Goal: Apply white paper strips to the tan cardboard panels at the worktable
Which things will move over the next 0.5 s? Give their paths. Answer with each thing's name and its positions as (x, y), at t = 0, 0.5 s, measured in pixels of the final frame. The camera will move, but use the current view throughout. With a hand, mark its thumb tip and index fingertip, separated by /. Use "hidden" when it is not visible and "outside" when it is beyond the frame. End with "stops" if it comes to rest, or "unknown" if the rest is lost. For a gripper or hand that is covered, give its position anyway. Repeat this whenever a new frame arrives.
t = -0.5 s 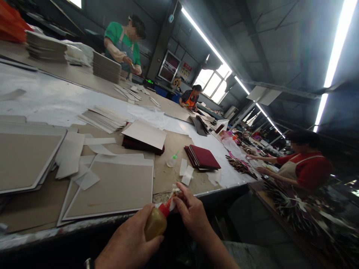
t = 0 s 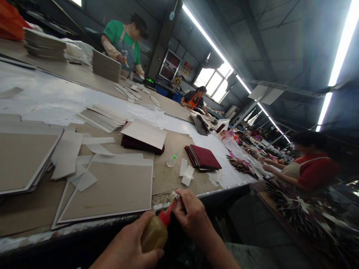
right hand: (180, 201)/(173, 193) (182, 202)/(176, 199)

